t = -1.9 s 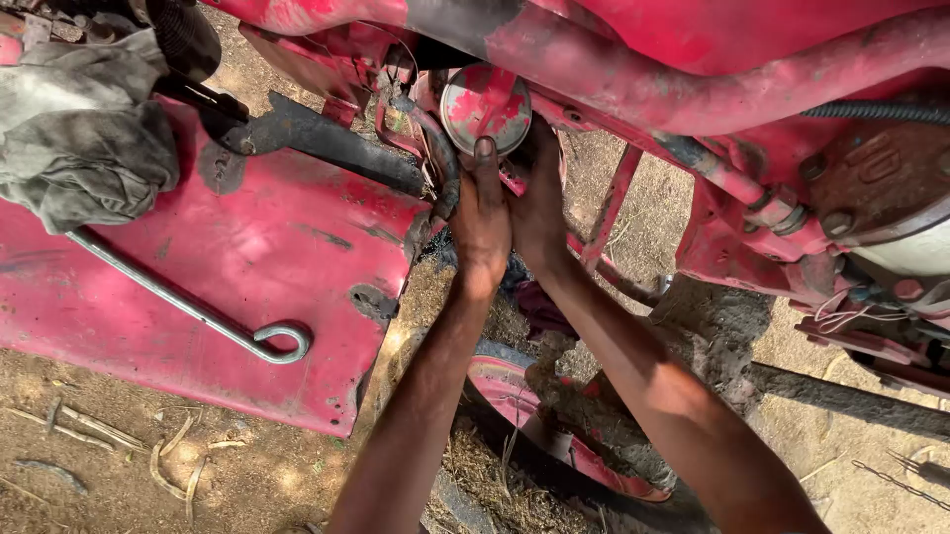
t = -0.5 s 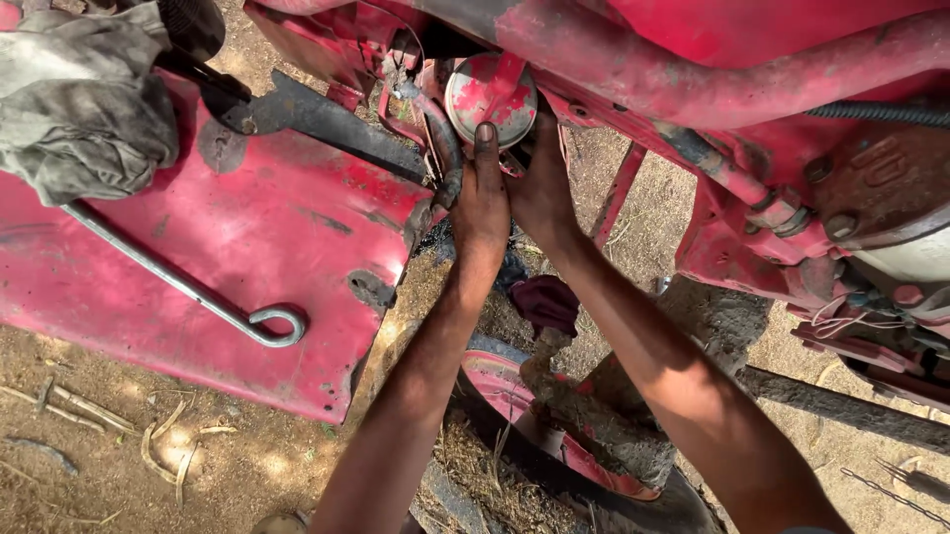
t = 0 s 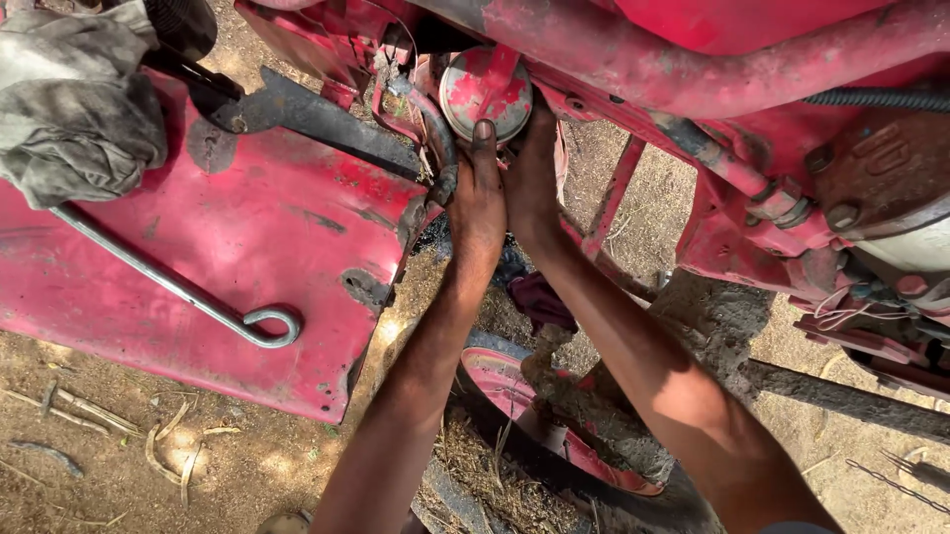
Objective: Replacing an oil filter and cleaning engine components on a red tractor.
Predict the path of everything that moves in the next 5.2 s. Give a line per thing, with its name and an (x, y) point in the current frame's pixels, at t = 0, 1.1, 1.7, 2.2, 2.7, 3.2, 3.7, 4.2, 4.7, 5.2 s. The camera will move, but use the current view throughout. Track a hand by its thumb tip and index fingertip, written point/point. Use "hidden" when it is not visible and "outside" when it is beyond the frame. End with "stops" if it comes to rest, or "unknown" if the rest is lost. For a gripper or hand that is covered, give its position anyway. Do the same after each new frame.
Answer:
red oil filter: (505, 154) (505, 155) (542, 197) (582, 306) (616, 349) (649, 362) (489, 302) (539, 270) (519, 236) (519, 236)
maroon rag: (540, 301) (540, 301) (540, 301) (540, 301) (540, 301) (540, 301) (540, 301) (540, 301) (566, 308) (691, 381)
left hand: (489, 132)/(459, 114) (468, 121)/(440, 91) (504, 185)/(491, 162) (539, 340)/(533, 298) (489, 496)/(499, 442) (536, 493)/(551, 464) (513, 421)/(509, 391) (509, 420)/(511, 389) (529, 430)/(531, 407) (534, 440)/(538, 418)
right hand: (478, 136)/(529, 88) (479, 164)/(514, 104) (523, 242)/(589, 164) (598, 421)/(710, 311) outside/(847, 504) outside (519, 378)/(585, 323) (568, 308)/(605, 285) (606, 340)/(610, 335) (841, 466)/(805, 422)

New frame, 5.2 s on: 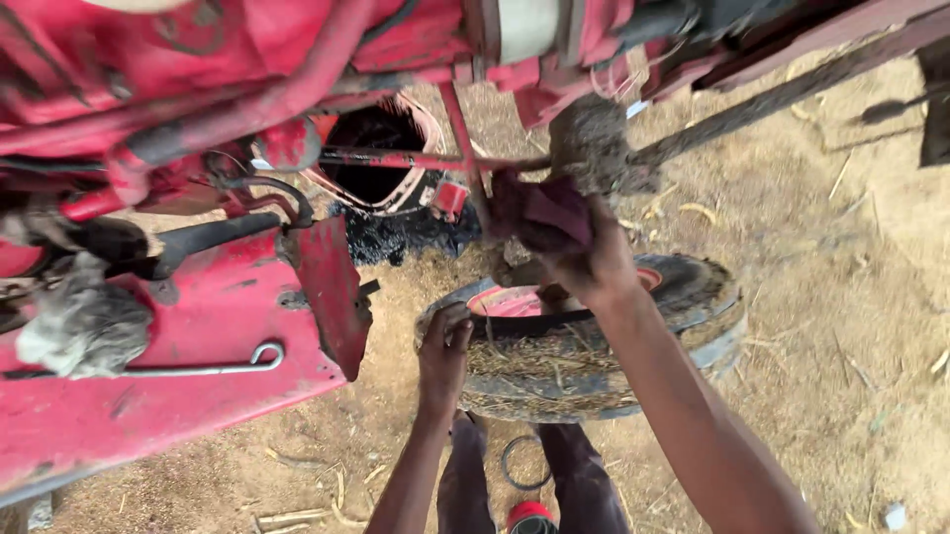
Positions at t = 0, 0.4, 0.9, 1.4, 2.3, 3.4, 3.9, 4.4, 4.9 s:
maroon rag: (543, 214) (551, 309) (539, 404) (447, 214) (349, 194) (341, 162) (402, 196) (395, 195) (346, 178)
left hand: (466, 322)/(462, 309) (432, 323)/(448, 290) (490, 442)/(457, 357) (379, 274)/(375, 256) (382, 228)/(367, 219) (386, 234)/(376, 226) (407, 208)/(396, 202) (391, 208)/(375, 196) (340, 179)/(327, 178)
right hand: (590, 194)/(553, 186) (640, 275)/(596, 271) (557, 335)/(511, 340) (437, 180)/(430, 174) (336, 170)/(310, 151) (364, 173)/(359, 165) (421, 183)/(397, 181) (407, 187)/(395, 184) (353, 175)/(349, 177)

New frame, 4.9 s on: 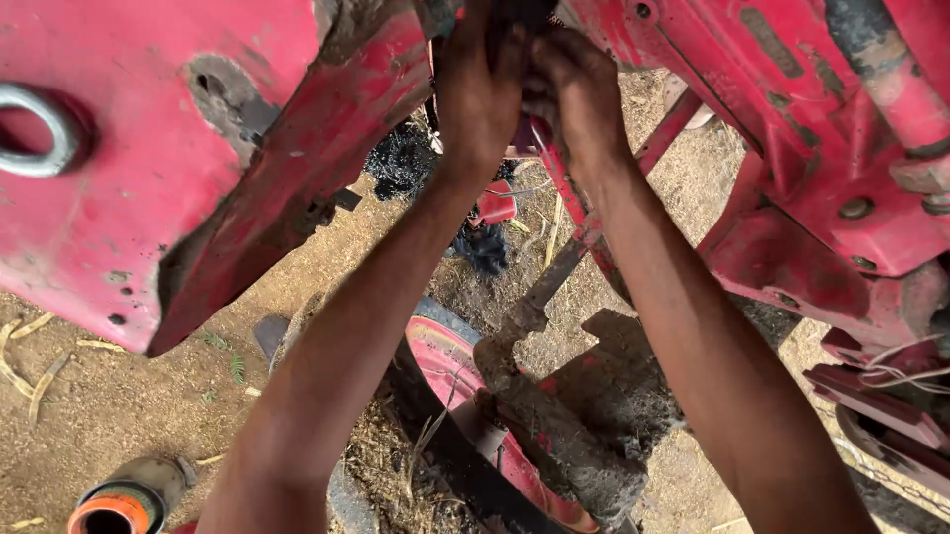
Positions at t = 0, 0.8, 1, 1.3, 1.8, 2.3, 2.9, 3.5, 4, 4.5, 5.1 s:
maroon rag: (520, 37) (446, 82) (498, 13) (433, 77) (518, 117) (433, 213) hidden hidden hidden hidden hidden
metal rod with looped end: (37, 131) (37, 131) (37, 131) (37, 131) (37, 131) (37, 131) (37, 131) (37, 131) outside hidden hidden
left hand: (517, 26)/outside outside outside outside (493, 122)/(488, 59) (375, 272)/(373, 197) outside unknown
right hand: (537, 47)/(524, 42) (544, 142)/(536, 136) (543, 147)/(536, 141) (544, 157)/(538, 152) (561, 137)/(517, 151) (454, 232)/(447, 195) (478, 132)/(480, 119) unknown

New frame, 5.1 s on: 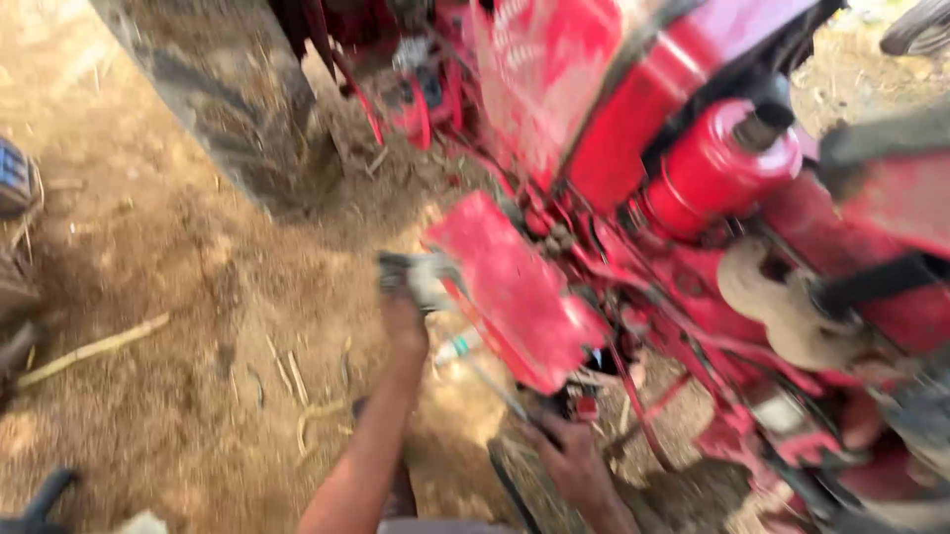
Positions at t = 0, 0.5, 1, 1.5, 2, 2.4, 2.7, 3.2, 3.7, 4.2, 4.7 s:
grey-green rag: (419, 279) (415, 167) (285, 59) (277, 34) (287, 46) (346, 39) (375, 153) (479, 340) (480, 289) (521, 314) (536, 340)
metal rod with looped end: (493, 386) (416, 178) outside (356, 14) (403, 41) stops
dark blue-grey rag: hidden hidden (403, 10) (403, 10) outside (414, 62) (412, 311) (478, 453) (543, 237) (549, 290) (563, 292)
left hand: (404, 273)/(407, 267) (399, 154)/(397, 160) (268, 34)/(250, 24) (257, 6)/(261, 10) (268, 12)/(278, 22) outside/(351, 11) (364, 121)/(392, 135) (476, 325)/(491, 326) (474, 285)/(478, 273) (515, 311)/(518, 300) (535, 349)/(532, 337)
right hand: (531, 426)/(530, 409) (426, 205)/(419, 206) (340, 9)/outside (380, 25)/(376, 19) outside (412, 32)/(407, 29) (415, 309)/(424, 306) (478, 440)/(487, 438) (530, 264)/(549, 252) (561, 327)/(567, 309) (602, 340)/(607, 327)

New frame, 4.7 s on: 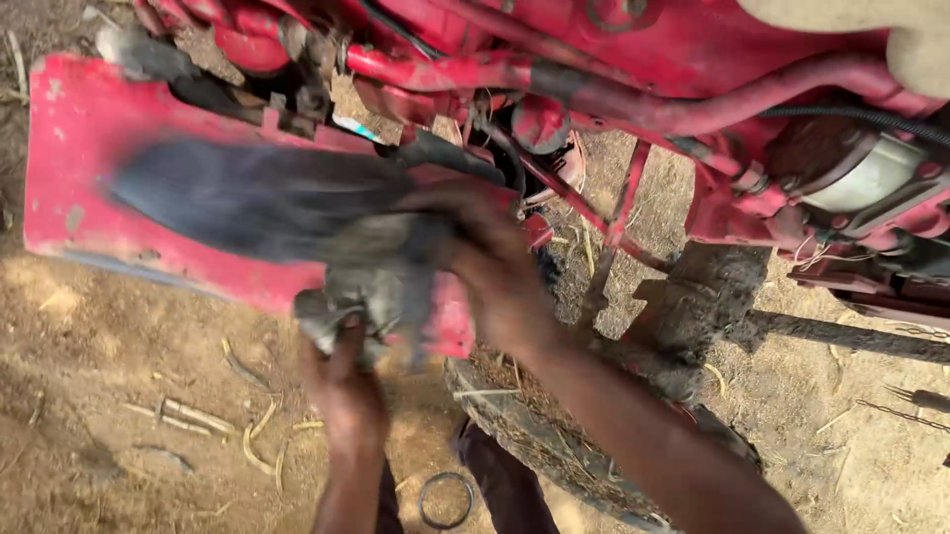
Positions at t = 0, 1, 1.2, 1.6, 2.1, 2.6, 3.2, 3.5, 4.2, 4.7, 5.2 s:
grey-green rag: (359, 289) (439, 229) (441, 231) (440, 250) (451, 351) outside outside outside hidden outside outside
dark blue-grey rag: (267, 200) (427, 181) (423, 182) (429, 197) (524, 338) outside outside outside hidden outside outside
left hand: (350, 329)/(337, 303) (457, 242)/(428, 200) (460, 244)/(431, 201) (452, 260)/(424, 209) (483, 388)/(480, 334) outside/(397, 514) outside outside unknown
right hand: (426, 240)/(411, 204) (516, 65)/(501, 71) (515, 66)/(512, 63) (582, 134)/(554, 140) (671, 434)/(640, 453) outside outside outside unknown

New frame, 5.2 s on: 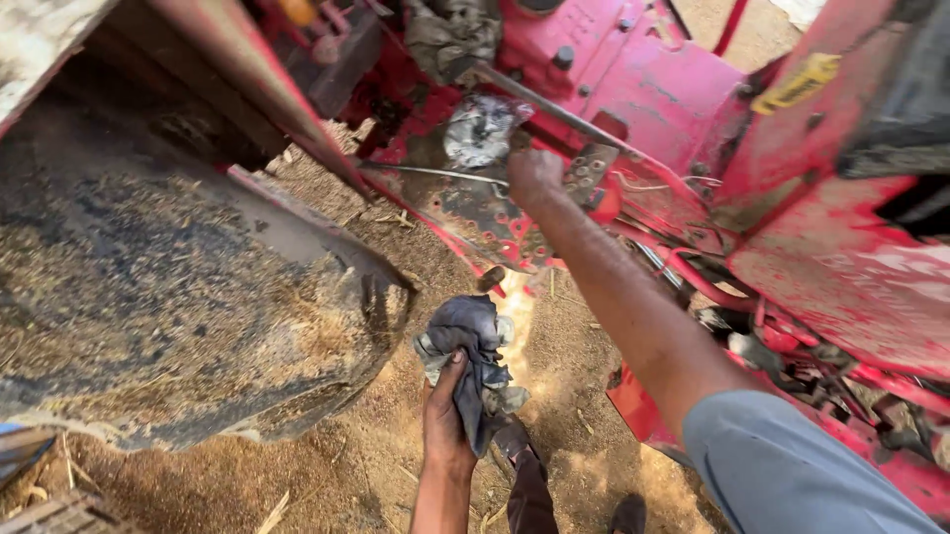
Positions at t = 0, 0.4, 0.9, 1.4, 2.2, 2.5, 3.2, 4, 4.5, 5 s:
grey-green rag: (436, 360) (462, 355) (465, 358) (487, 371) outside hidden hidden hidden hidden hidden
dark blue-grey rag: (471, 353) (498, 352) (501, 351) (530, 371) outside outside (779, 419) (756, 424) (741, 392) (810, 383)
left hand: (460, 356)/(464, 338) (486, 361)/(488, 339) (491, 363)/(489, 344) (520, 384)/(515, 361) outside outside (758, 460)/(748, 443) (743, 431)/(734, 414) (740, 428)/(735, 412) (802, 447)/(800, 431)
right hand: (520, 184)/(520, 171) (496, 182)/(497, 179) (513, 169)/(514, 164) (541, 194)/(528, 190) outside outside (769, 439)/(771, 422) (754, 429)/(757, 416) (735, 399)/(740, 389) (803, 391)/(813, 382)

